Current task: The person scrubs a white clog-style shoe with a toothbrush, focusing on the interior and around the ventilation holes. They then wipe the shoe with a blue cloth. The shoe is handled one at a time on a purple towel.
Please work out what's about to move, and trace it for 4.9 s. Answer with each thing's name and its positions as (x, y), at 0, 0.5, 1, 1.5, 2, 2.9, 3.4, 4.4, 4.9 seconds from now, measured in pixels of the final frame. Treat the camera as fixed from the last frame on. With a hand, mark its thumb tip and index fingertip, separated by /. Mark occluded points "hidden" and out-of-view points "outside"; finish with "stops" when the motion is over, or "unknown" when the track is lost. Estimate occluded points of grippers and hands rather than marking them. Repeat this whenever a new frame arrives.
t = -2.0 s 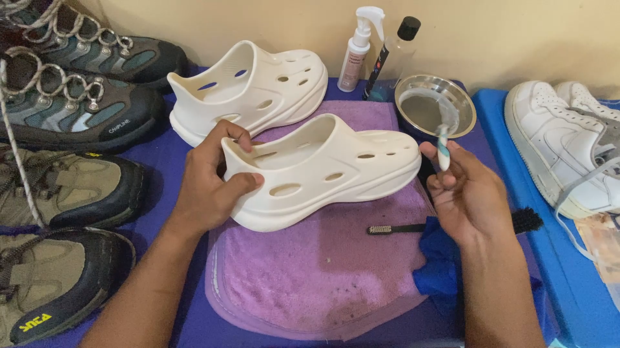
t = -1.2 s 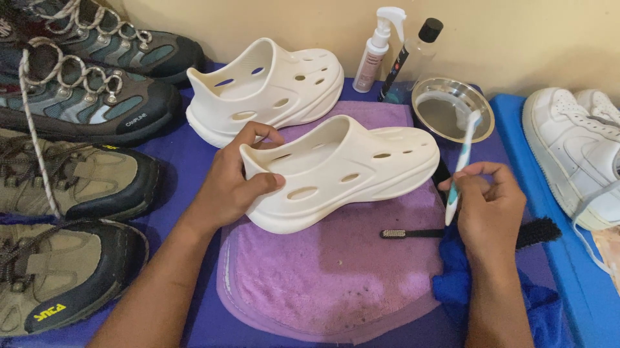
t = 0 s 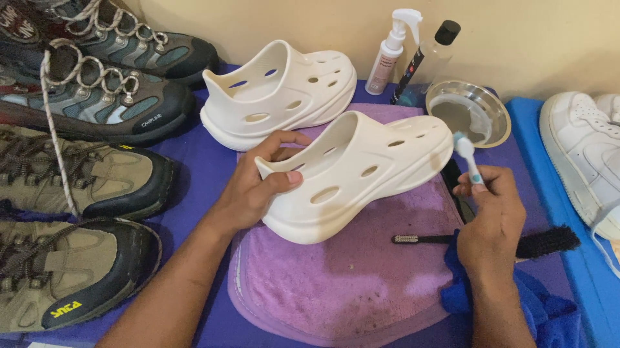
white and blue toothbrush: (471, 166) (414, 159) (409, 170) (411, 163) (403, 164) (379, 181) (393, 176) (364, 204) (396, 190)
left hand: (299, 177)/(311, 145) (299, 176)/(320, 142) (299, 177)/(320, 143) (302, 180)/(323, 143) (305, 185)/(324, 148) (288, 166)/(322, 146) (285, 165)/(322, 145) (283, 161)/(319, 147) (280, 159)/(317, 146)
right hand: (479, 188)/(464, 178) (403, 140)/(423, 156) (368, 174)/(419, 165) (363, 165)/(424, 158) (350, 166)/(415, 160) (325, 189)/(390, 171) (344, 177)/(402, 170) (310, 222)/(364, 190) (347, 204)/(400, 183)

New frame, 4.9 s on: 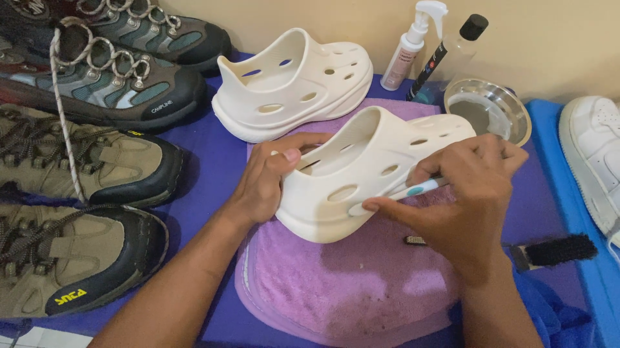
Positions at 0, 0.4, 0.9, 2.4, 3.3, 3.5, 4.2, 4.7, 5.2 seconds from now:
white and blue toothbrush: (415, 190) (414, 190) (400, 196) (434, 177) (382, 177) (375, 187) (390, 198) (389, 210) (383, 213)
left hand: (295, 153)/(332, 141) (295, 155)/(335, 141) (296, 154)/(337, 142) (294, 152)/(335, 140) (300, 151)/(337, 136) (296, 149)/(328, 144) (301, 148)/(297, 169) (315, 157)/(334, 154) (326, 159)/(336, 171)
right hand: (362, 203)/(419, 184) (364, 205)/(414, 185) (346, 216)/(395, 189) (380, 173)/(444, 175) (314, 181)/(394, 171) (305, 204)/(375, 186) (328, 202)/(390, 192) (337, 221)/(396, 204) (332, 217)/(402, 207)

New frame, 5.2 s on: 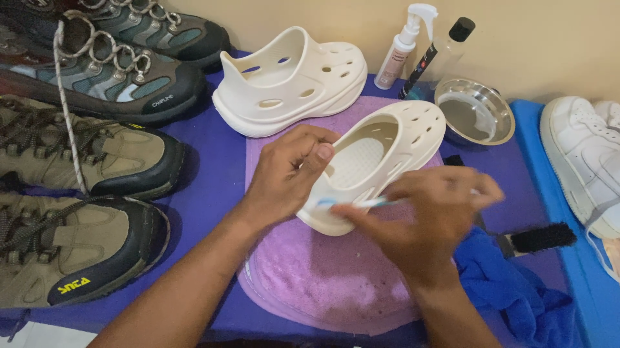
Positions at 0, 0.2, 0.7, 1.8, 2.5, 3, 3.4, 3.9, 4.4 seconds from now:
white clog shoe: (373, 162) (373, 164) (372, 160) (373, 167) (374, 165) (372, 164) (359, 163) stops
white and blue toothbrush: (380, 202) (388, 198) (384, 201) (401, 200) (416, 194) (403, 203) (452, 180) (492, 134) (479, 148)
left hand: (327, 149)/(334, 164) (337, 153)/(316, 177) (324, 137)/(321, 161) (323, 187)/(329, 172) (330, 177)/(329, 172) (325, 170)/(321, 168) (301, 174)/(302, 158) (330, 200)/(330, 130) (320, 192)/(328, 135)
right hand: (331, 207)/(397, 196) (339, 202)/(407, 193) (336, 208)/(393, 193) (349, 205)/(397, 194) (363, 191)/(428, 185) (347, 216)/(389, 200) (428, 165)/(450, 178) (497, 156)/(479, 139) (491, 162)/(487, 148)

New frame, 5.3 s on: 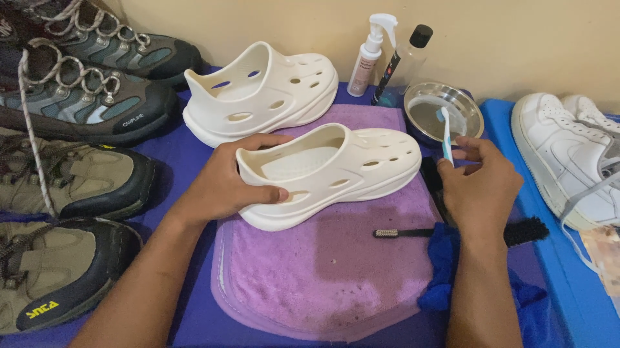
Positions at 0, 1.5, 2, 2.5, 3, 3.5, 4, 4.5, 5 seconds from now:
white and blue toothbrush: (447, 147) (475, 123) (483, 118) (432, 137) (383, 168) (384, 174) (403, 171) (400, 167) (404, 165)
left hand: (286, 197)/(293, 142) (279, 182)/(288, 138) (280, 178)/(283, 140) (287, 178)/(286, 143) (295, 185)/(304, 143) (288, 188)/(307, 142) (286, 187)/(307, 142) (289, 194)/(308, 146) (292, 179)/(288, 114)
right hand: (444, 161)/(455, 141) (472, 147)/(492, 119) (475, 145)/(487, 115) (437, 153)/(432, 133) (385, 169)/(378, 164) (359, 186)/(382, 173) (357, 177)/(404, 167) (357, 167)/(402, 164) (368, 162)/(408, 160)

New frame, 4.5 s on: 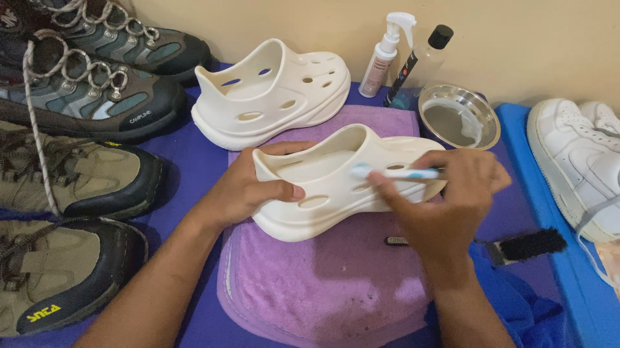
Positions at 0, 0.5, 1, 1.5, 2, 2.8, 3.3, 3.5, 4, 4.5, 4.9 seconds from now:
white clog shoe: (345, 181) (346, 178) (350, 168) (337, 164) (340, 165) (344, 160) (350, 156) (341, 151) (346, 154) (344, 161) (333, 169)
white and blue toothbrush: (417, 174) (420, 172) (448, 168) (429, 177) (373, 197) (378, 202) (361, 207) (383, 199) (372, 204) (434, 179) (436, 181)
left hand: (300, 198)/(319, 148) (304, 184)/(303, 117) (312, 161)/(298, 164) (288, 147)/(283, 152) (292, 150)/(283, 155) (295, 146)/(292, 150) (306, 147)/(303, 156) (298, 142)/(297, 151) (303, 146)/(299, 156) (300, 151)/(291, 160) (287, 151)/(279, 158)
right hand: (371, 172)/(418, 171) (382, 167)/(424, 166) (411, 163)/(453, 165) (379, 174)/(431, 175) (315, 209)/(368, 192) (318, 219)/(376, 192) (311, 229)/(357, 204) (330, 213)/(379, 198) (318, 221)/(361, 204) (387, 178)/(433, 178) (389, 179)/(435, 179)

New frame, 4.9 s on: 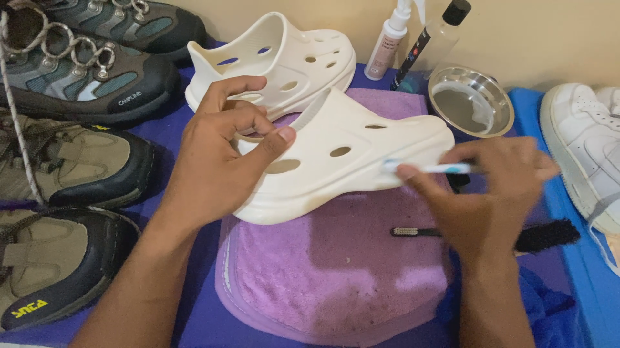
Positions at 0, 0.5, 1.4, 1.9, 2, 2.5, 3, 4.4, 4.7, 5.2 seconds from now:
white clog shoe: (339, 155) (341, 161) (341, 163) (341, 165) (342, 163) (342, 165) (342, 165) (365, 198) (386, 188) (371, 214)
white and blue toothbrush: (449, 168) (427, 180) (434, 177) (485, 166) (461, 174) (451, 172) (448, 174) (508, 129) (504, 122) (470, 141)
left hand: (289, 136)/(281, 143) (291, 141)/(279, 149) (303, 150)/(285, 156) (303, 150)/(283, 159) (302, 149)/(282, 159) (298, 150)/(280, 157) (348, 132)/(308, 143) (357, 206)/(341, 195) (372, 207)/(364, 195) (342, 163)/(378, 168)
right hand: (397, 166)/(447, 166) (368, 186)/(422, 179) (378, 186)/(431, 175) (443, 151)/(479, 167) (412, 176)/(455, 171) (399, 174)/(444, 169) (393, 175)/(442, 172) (514, 130)/(509, 136) (509, 140)/(510, 127) (479, 146)/(482, 136)

